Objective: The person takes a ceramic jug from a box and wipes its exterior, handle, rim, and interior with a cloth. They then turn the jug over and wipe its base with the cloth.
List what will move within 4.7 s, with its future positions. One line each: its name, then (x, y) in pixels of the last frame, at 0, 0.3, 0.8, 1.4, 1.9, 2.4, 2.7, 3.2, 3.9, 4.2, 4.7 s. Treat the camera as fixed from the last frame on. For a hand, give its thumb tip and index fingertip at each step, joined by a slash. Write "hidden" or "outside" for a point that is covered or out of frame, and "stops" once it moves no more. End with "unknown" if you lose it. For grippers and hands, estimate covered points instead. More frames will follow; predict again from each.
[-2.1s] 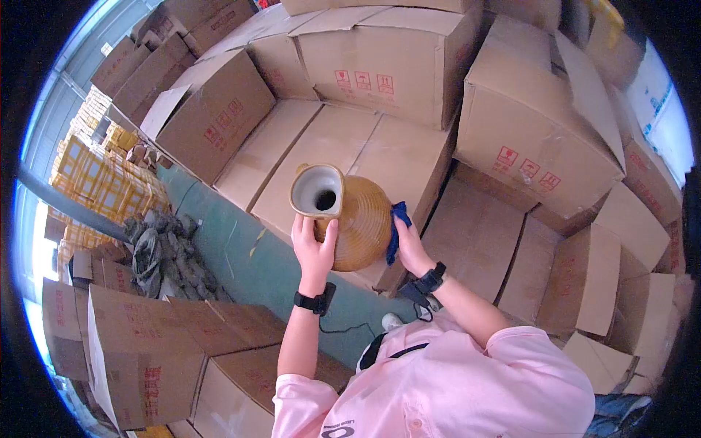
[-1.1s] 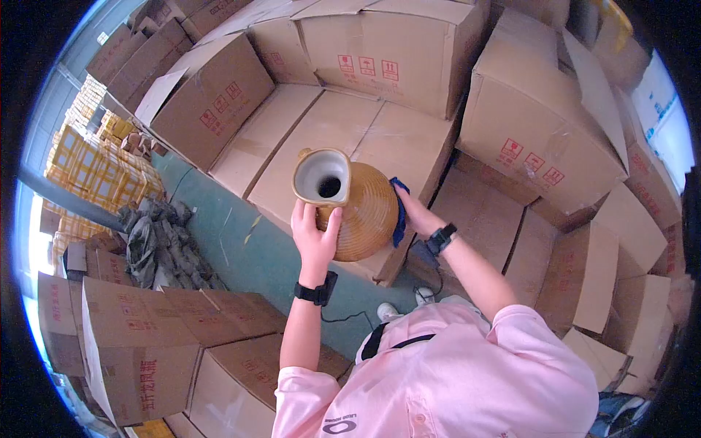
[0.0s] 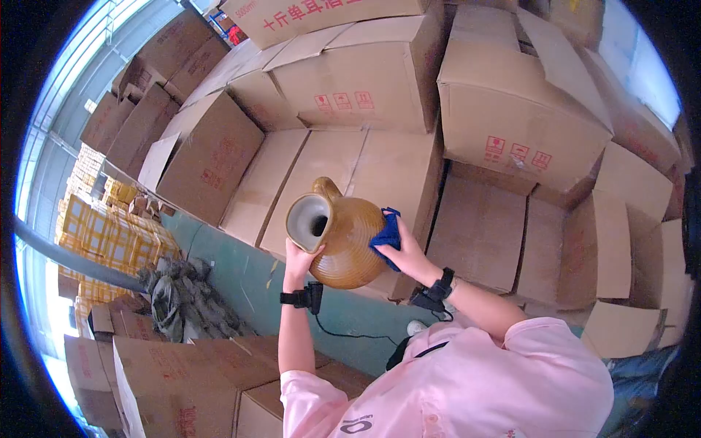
blue cloth: (387, 237) (371, 229) (334, 220) (346, 230) (363, 223) (383, 210) (394, 227) (389, 240) (340, 211) (343, 205) (341, 193)
left hand: (325, 243)/(315, 227) (322, 244)/(315, 228) (327, 250)/(312, 237) (330, 253)/(315, 240) (328, 250)/(314, 239) (330, 252)/(314, 239) (335, 254)/(316, 240) (320, 249)/(312, 234) (342, 246)/(310, 235) stops
right hand: (375, 247)/(385, 213) (368, 255)/(364, 210) (328, 250)/(320, 185) (337, 258)/(325, 211) (361, 248)/(352, 212) (375, 204)/(366, 206) (385, 214)/(372, 217) (378, 250)/(376, 235) (343, 218)/(322, 208) (343, 214)/(319, 202) (340, 203)/(320, 190)

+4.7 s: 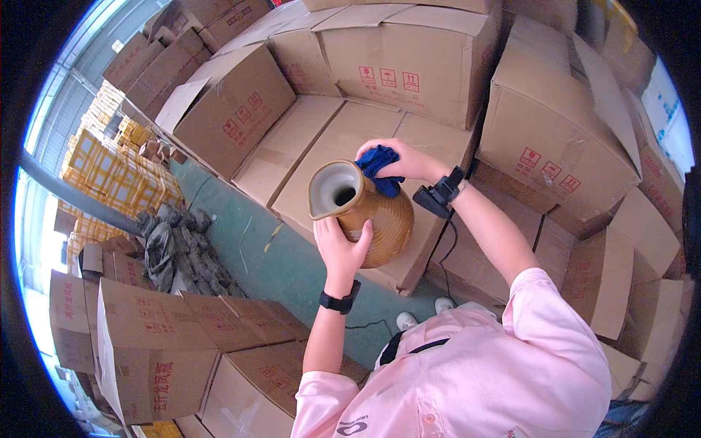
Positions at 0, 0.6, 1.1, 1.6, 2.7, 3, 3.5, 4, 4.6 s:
blue cloth: (380, 169) (388, 160) (396, 162) (400, 171) (389, 220) (382, 210) (415, 199) (414, 213) (328, 204)
right hand: (377, 178)/(359, 161) (383, 164)/(371, 146) (389, 159)/(380, 144) (397, 164)/(386, 161) (379, 261)/(383, 204) (377, 232)/(369, 195) (405, 188)/(390, 191) (413, 200)/(401, 197) (327, 219)/(315, 190)

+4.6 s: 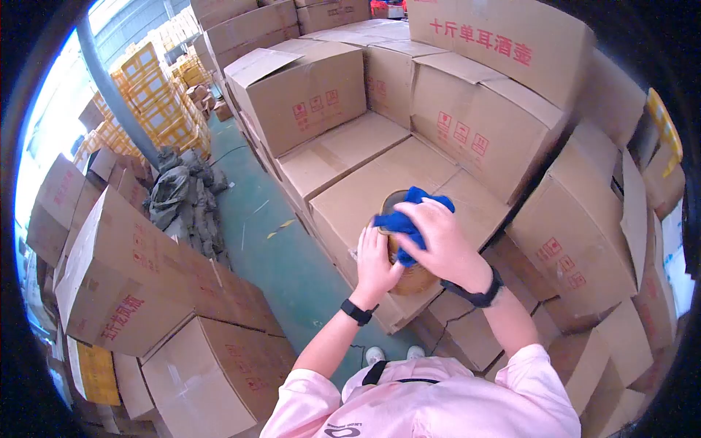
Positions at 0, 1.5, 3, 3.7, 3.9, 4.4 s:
blue cloth: (410, 223) (393, 215) (393, 206) (398, 209) (394, 211) (387, 215)
right hand: (403, 236)/(404, 207) (403, 225)/(375, 202) (403, 212)/(396, 195) (414, 208)/(388, 193) (413, 208)/(380, 199) (401, 208)/(381, 200)

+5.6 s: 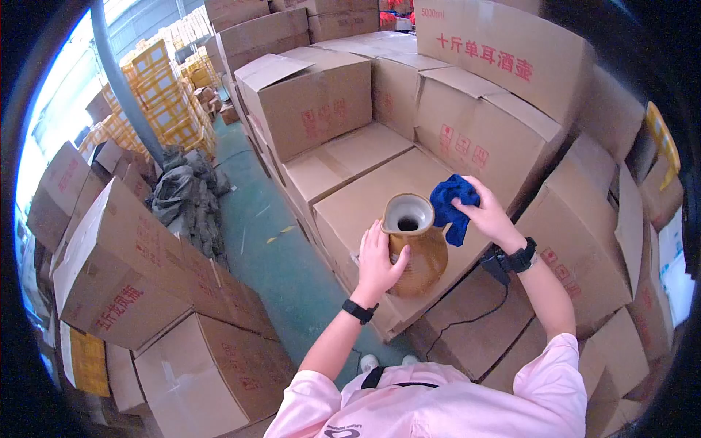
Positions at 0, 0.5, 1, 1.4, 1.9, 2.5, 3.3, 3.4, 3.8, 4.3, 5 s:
brown glazed ceramic jug: (414, 246) (413, 247) (413, 246) (412, 248) (425, 249) (420, 250) (391, 241) (392, 240) (389, 244) (386, 259) (421, 228)
blue cloth: (453, 205) (458, 231) (443, 248) (447, 251) (457, 264) (468, 281) (491, 293) (491, 295) (487, 298) (473, 300) (454, 288)
left hand: (407, 250)/(388, 223) (406, 250)/(390, 225) (407, 249)/(391, 224) (412, 247)/(398, 223) (432, 238)/(411, 188) (449, 227)/(447, 212) (435, 221)/(430, 219) (430, 221)/(425, 220) (431, 223)/(426, 220) (413, 217)/(402, 212) (383, 196)/(369, 208)
right hand: (452, 199)/(450, 183) (466, 228)/(460, 215) (434, 258)/(443, 236) (437, 261)/(447, 240) (449, 271)/(458, 252) (467, 285)/(471, 271) (491, 292)/(493, 282) (491, 293)/(494, 283) (488, 295)/(490, 285) (474, 296)/(476, 286) (461, 279)/(455, 271)

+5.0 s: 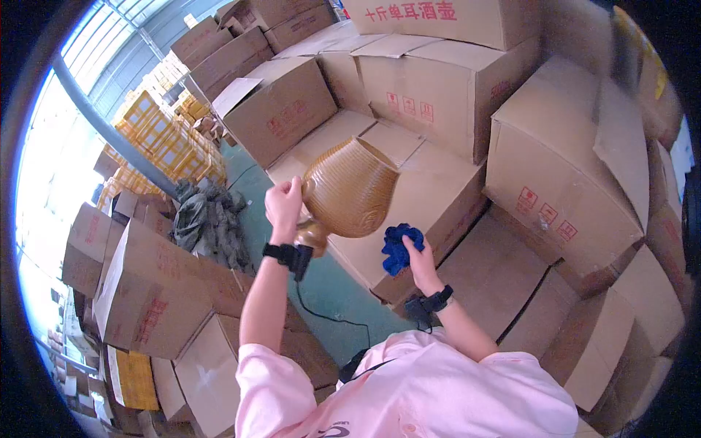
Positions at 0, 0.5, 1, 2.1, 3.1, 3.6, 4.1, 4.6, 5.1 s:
brown glazed ceramic jug: (346, 195) (379, 201) (360, 215) (363, 230) (363, 223) (362, 227) (361, 223) stops
blue cloth: (401, 247) (433, 230) (419, 229) (326, 204) (353, 199) (331, 199) (347, 203) (373, 198) (403, 225)
left hand: (297, 177)/(295, 190) (323, 211)/(332, 222) (310, 231)/(326, 239) (316, 237)/(331, 239) stops
right hand: (405, 236)/(401, 230) (430, 223)/(427, 216) (414, 225)/(412, 214) (322, 234)/(313, 179) (363, 227)/(352, 200) (343, 230)/(317, 209) (367, 233)/(340, 213) (368, 216)/(382, 189) (391, 238)/(408, 219)

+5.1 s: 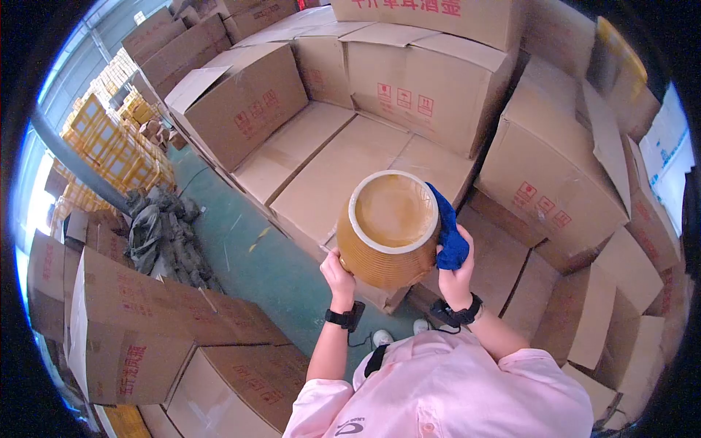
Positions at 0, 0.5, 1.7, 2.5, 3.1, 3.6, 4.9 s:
blue cloth: (449, 233) (426, 264) (413, 283) (450, 207) (410, 173) (331, 217) (356, 204)
right hand: (438, 248)/(453, 226) (409, 293)/(409, 268) (418, 300)/(397, 299) (446, 194)/(430, 189) (365, 170)/(384, 181) (328, 234)/(346, 219) (347, 205)/(352, 198)

